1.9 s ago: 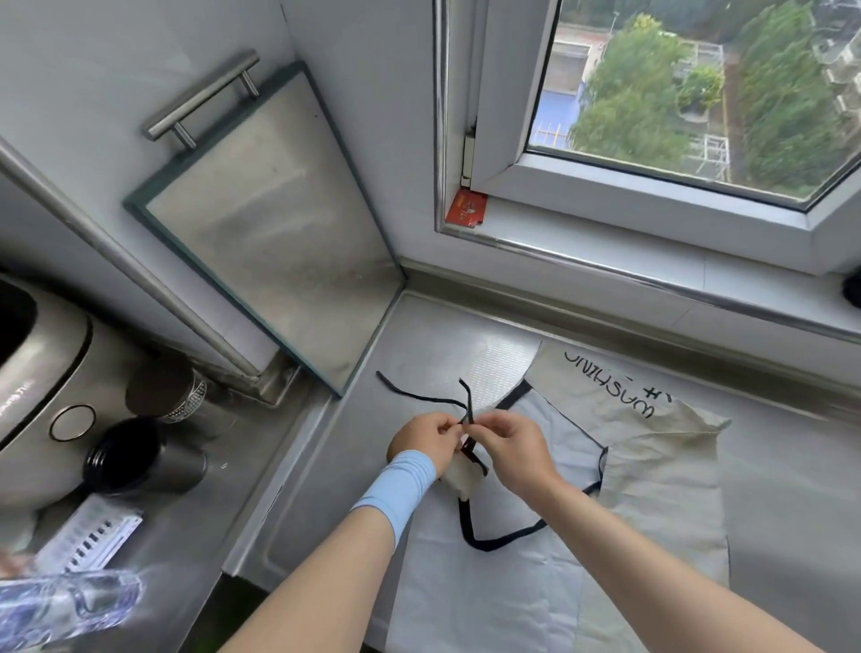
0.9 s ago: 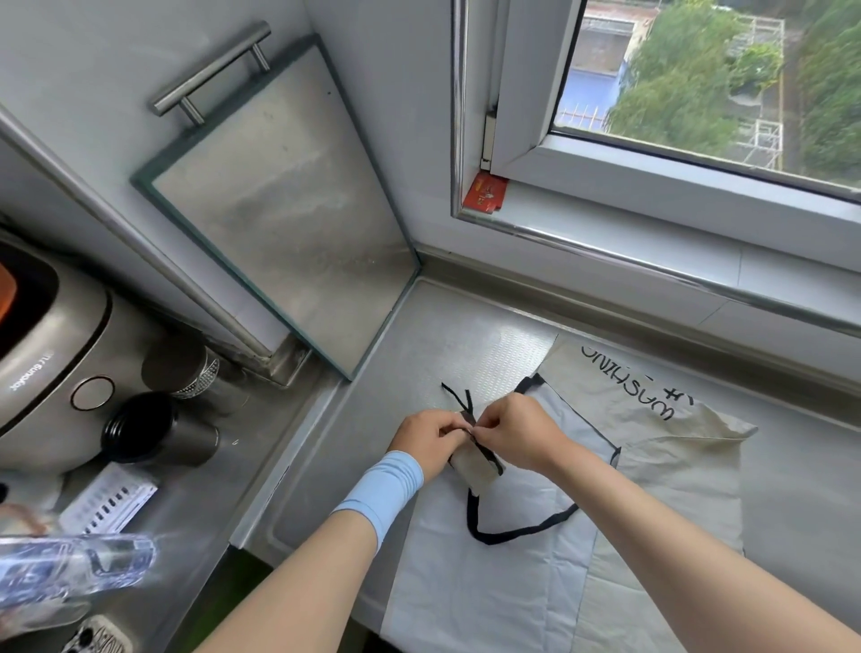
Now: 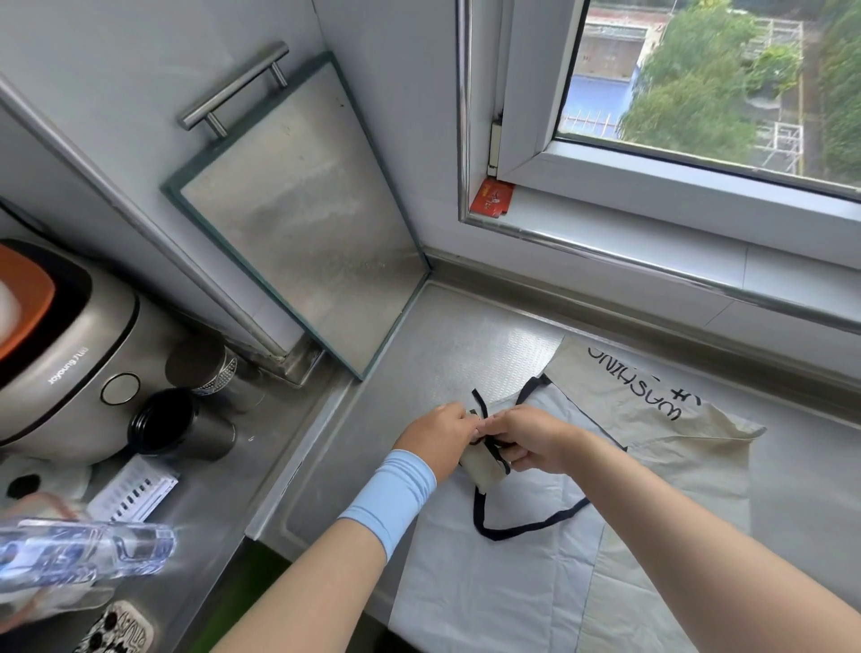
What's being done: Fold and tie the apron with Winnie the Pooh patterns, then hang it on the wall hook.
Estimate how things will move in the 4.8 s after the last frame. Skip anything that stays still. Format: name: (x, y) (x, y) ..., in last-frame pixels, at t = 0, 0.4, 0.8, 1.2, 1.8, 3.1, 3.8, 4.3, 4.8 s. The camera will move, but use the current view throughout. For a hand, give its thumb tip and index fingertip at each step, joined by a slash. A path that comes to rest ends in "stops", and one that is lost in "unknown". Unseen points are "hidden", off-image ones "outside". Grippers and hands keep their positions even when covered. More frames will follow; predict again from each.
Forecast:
rolled beige apron with black ties: (483, 459) (474, 448) (475, 446) (475, 435) (490, 434) (501, 438) (508, 441) (499, 430) (502, 424)
left hand: (464, 443)/(463, 437) (423, 431)/(433, 431) (451, 426)/(453, 442) (451, 418)/(445, 437) (500, 395)/(503, 404) (507, 409)/(509, 409) (500, 413)/(507, 423) (473, 415)/(479, 427) (472, 416)/(482, 423)
right hand: (478, 432)/(472, 443) (492, 421)/(494, 431) (498, 408)/(498, 419) (512, 419)/(517, 430) (503, 411)/(500, 410) (513, 429)/(519, 436) (496, 426)/(499, 419) (525, 424)/(527, 425) (533, 421)/(546, 418)

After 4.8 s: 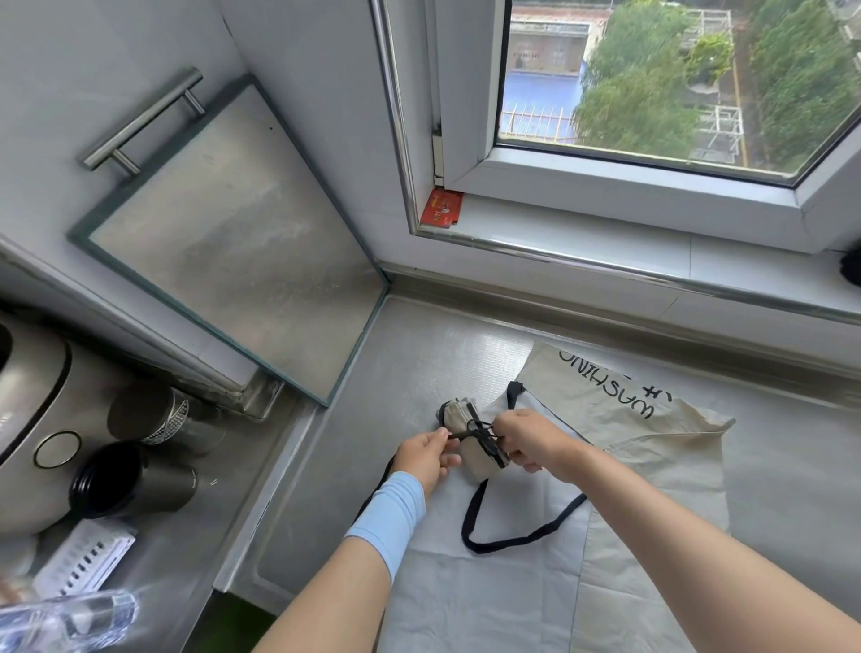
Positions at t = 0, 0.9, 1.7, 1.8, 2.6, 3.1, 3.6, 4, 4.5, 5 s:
rolled beige apron with black ties: (472, 439) (464, 429) (467, 430) (461, 425) (345, 195) outside hidden hidden hidden hidden
left hand: (442, 433)/(453, 439) (426, 423)/(439, 425) (465, 451)/(472, 442) (476, 446)/(468, 427) (379, 231)/(385, 207) outside unknown
right hand: (503, 432)/(515, 429) (495, 429)/(504, 441) (482, 423)/(481, 430) (481, 423)/(479, 429) (379, 104)/(370, 104) unknown

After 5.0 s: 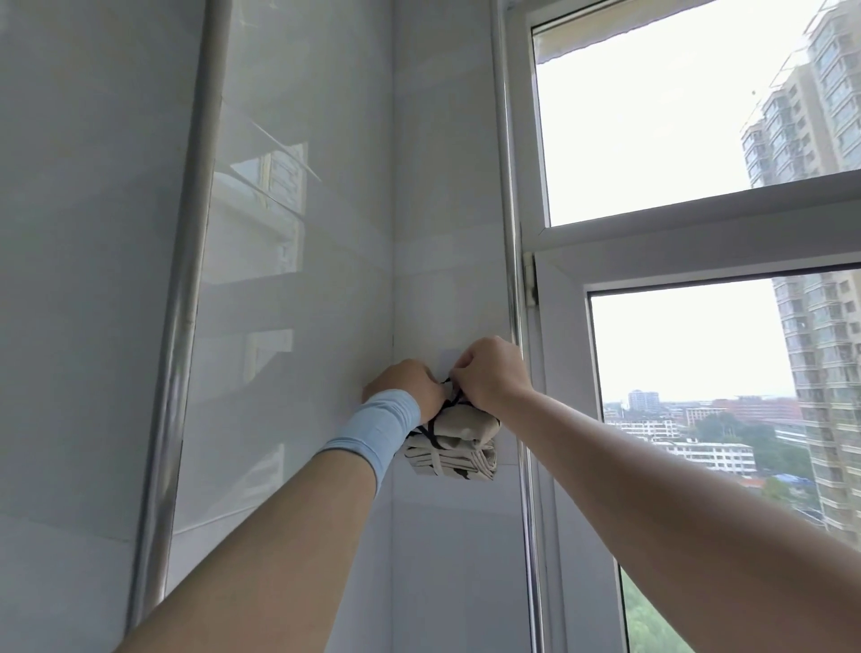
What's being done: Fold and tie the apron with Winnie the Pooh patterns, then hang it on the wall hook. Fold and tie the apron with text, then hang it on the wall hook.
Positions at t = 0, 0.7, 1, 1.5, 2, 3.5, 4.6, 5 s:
rolled beige apron with black ties: (460, 421) (460, 437) (461, 439) (461, 445) (472, 454) stops
left hand: (442, 385)/(433, 402) (446, 401)/(444, 416) (436, 404)/(443, 411) (425, 419)/(426, 419) (479, 627)/(480, 640) unknown
right hand: (460, 375)/(455, 381) (439, 451)/(446, 438) (450, 466)/(462, 427) (454, 458)/(461, 414) outside unknown

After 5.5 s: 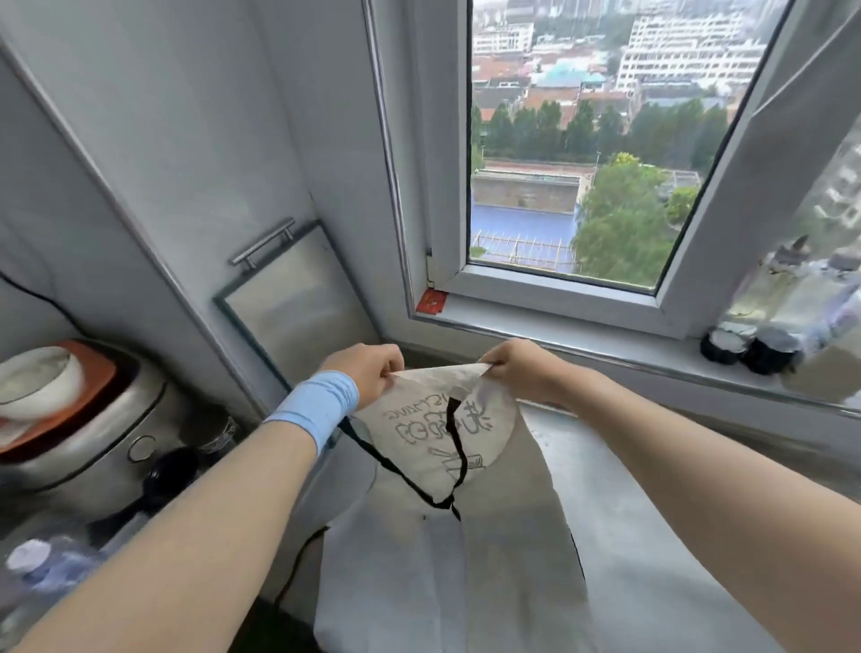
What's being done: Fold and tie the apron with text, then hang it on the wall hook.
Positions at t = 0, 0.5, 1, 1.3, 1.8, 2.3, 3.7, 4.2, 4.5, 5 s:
beige apron with WASHING text: (451, 532) (310, 544) (202, 494) (157, 528) (307, 510) (393, 443) (440, 556) (439, 526) (439, 520) (440, 538)
left hand: (391, 378)/(399, 374) (196, 265)/(218, 277) outside outside (119, 91)/(138, 125) (347, 267)/(360, 268) (435, 545)/(439, 535) (420, 430)/(403, 413) (409, 430)/(403, 422) (398, 476)/(394, 482)
right hand: (487, 373)/(476, 381) (424, 296)/(425, 306) (429, 139)/(439, 164) (454, 168)/(450, 177) (510, 176)/(506, 206) (502, 247)/(488, 277) (501, 537)/(494, 530) (497, 425)/(509, 420) (487, 410)/(488, 415) (511, 492)/(515, 489)

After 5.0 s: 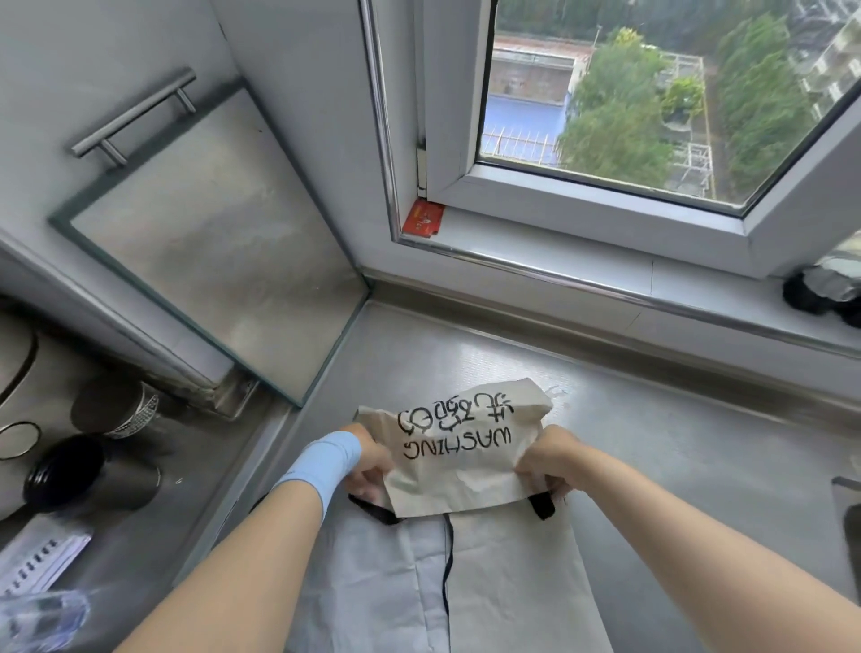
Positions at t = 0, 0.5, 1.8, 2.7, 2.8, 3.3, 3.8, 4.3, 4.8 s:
beige apron with WASHING text: (441, 536) (440, 524) (411, 504) (449, 512) (454, 511) (456, 518) (469, 505) (483, 508) (478, 502)
left hand: (385, 460)/(381, 466) (387, 420)/(386, 426) (405, 340)/(401, 335) (481, 458)/(502, 418) (458, 415)/(481, 402) (431, 463)/(422, 396) (403, 369)/(393, 383) (423, 394)/(412, 370) (444, 406)/(435, 359)
right hand: (529, 473)/(533, 469) (528, 343)/(525, 371) (435, 412)/(417, 395) (577, 367)/(567, 373) (612, 369)/(610, 365) (616, 439)/(619, 433) (540, 366)/(551, 378) (544, 388)/(542, 346) (491, 408)/(500, 372)

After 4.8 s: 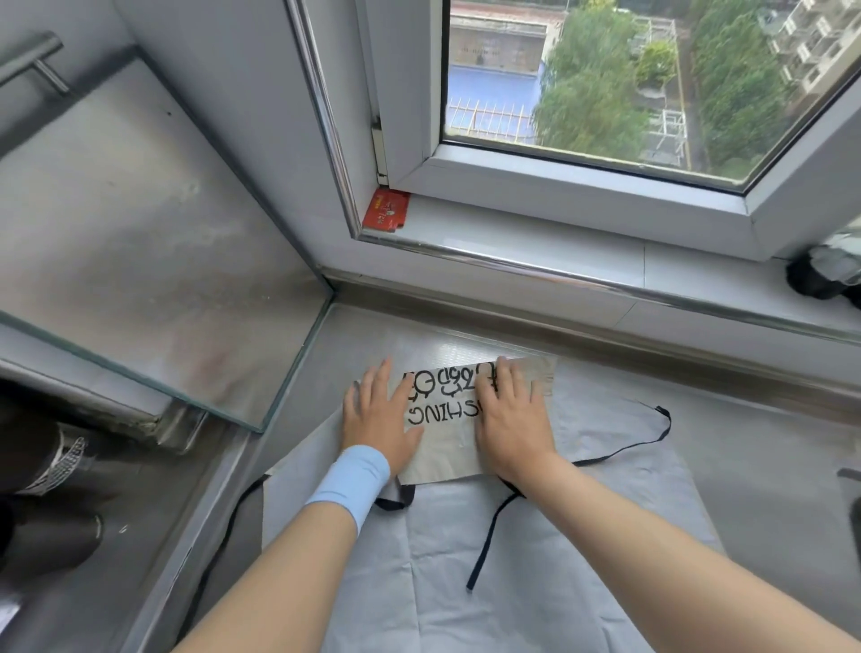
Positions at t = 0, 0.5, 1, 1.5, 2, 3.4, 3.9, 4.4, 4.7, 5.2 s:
beige apron with WASHING text: (464, 528) (467, 542) (493, 544) (500, 539) (423, 520) (417, 522) (417, 562) (405, 620) (407, 637) outside
left hand: (421, 422)/(409, 369) (395, 466)/(382, 425) (538, 466)/(528, 420) (483, 366)/(483, 388) (313, 352)/(307, 335) (424, 430)/(416, 370) (427, 512)/(427, 465) outside outside outside
right hand: (474, 420)/(482, 378) (509, 443)/(485, 412) (593, 420)/(590, 422) (530, 382)/(524, 373) (416, 371)/(418, 373) (480, 449)/(477, 397) (507, 500)/(495, 446) outside outside outside

